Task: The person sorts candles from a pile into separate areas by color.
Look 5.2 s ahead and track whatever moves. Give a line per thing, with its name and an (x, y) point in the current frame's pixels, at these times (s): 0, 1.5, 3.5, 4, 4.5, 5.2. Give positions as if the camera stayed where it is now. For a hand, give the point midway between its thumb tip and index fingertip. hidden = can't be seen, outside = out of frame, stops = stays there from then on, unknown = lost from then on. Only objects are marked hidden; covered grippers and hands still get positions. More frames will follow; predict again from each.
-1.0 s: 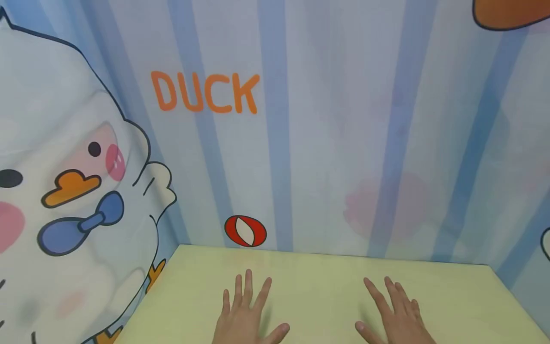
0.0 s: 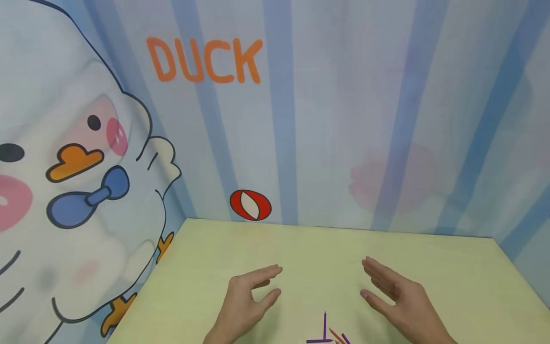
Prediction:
left hand: (281, 272) (300, 333) unknown
right hand: (353, 267) (311, 334) (243, 331) (243, 333) (261, 300) (333, 294)

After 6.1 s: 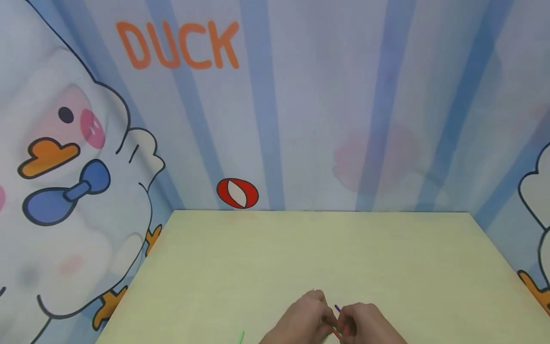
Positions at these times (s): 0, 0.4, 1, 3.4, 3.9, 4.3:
green candle: (333, 328) (338, 329) (316, 289) (243, 331) hidden hidden
left hand: (330, 315) (329, 313) (306, 283) unknown
right hand: (337, 322) (340, 320) (318, 280) (246, 309) (263, 291) (302, 289)

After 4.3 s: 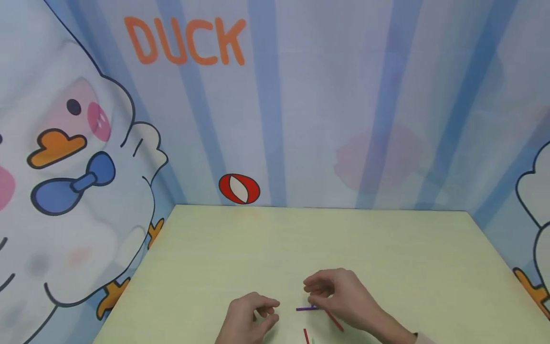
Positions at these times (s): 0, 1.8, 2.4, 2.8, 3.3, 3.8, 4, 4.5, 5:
green candle: (313, 341) (310, 334) (259, 302) (243, 315) (243, 322) (243, 320) (244, 317) hidden hidden
left hand: (278, 300) (299, 332) (252, 301) (236, 314) (238, 323) (240, 319) (242, 310) (265, 280) (296, 283)
right hand: (302, 285) (311, 310) (264, 283) (246, 293) (247, 300) (249, 297) (253, 287) (288, 259) (321, 274)

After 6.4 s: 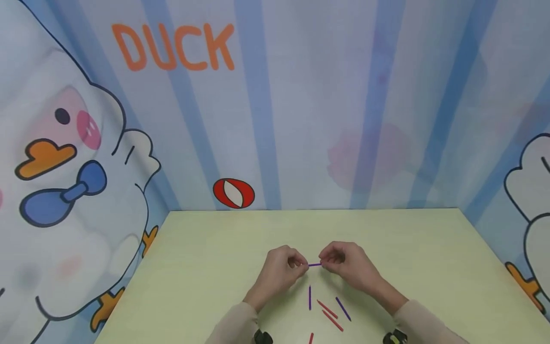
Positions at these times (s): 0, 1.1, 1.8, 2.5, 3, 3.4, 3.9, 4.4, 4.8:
purple candle: (309, 298) (309, 298) (309, 298) (309, 298) (309, 298) (309, 295) (309, 293) (309, 282) (311, 267)
left hand: (304, 260) (302, 260) (302, 261) (301, 258) (300, 285) (307, 296) (301, 296) (298, 275) (301, 261)
right hand: (317, 255) (315, 258) (315, 258) (313, 254) (307, 271) (304, 277) (306, 279) (312, 268) (314, 259)

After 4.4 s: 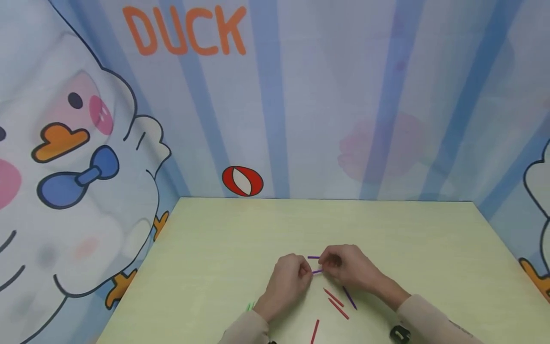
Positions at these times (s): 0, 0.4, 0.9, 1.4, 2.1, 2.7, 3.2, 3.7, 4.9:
purple candle: (316, 272) (319, 258) (319, 260) (318, 265) stops
purple candle: (350, 298) (350, 298) (350, 298) (350, 298) (347, 294) (350, 296) (332, 265) (314, 254) (318, 254)
left hand: (305, 265) (308, 251) (306, 252) (310, 254) (340, 275) (339, 281) (322, 257) (305, 248) (308, 250)
right hand: (319, 259) (322, 250) (321, 251) (328, 250) (347, 288) (349, 292) (333, 259) (317, 248) (321, 250)

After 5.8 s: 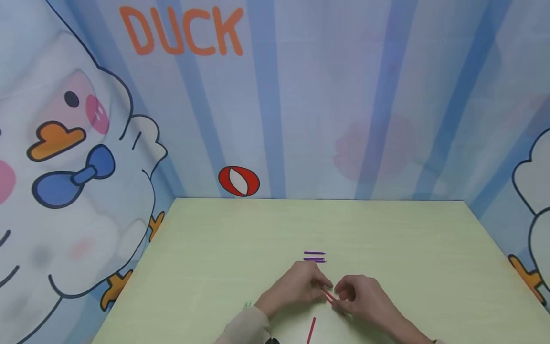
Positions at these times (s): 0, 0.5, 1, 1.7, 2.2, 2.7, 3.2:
red candle: (328, 293) (331, 302) (330, 298) (366, 282) (398, 296) (399, 302) (396, 297)
left hand: (324, 282) (323, 289) (320, 284) (355, 265) (386, 276) (389, 280) (385, 275)
right hand: (329, 289) (329, 297) (330, 292) (364, 282) (392, 292) stops

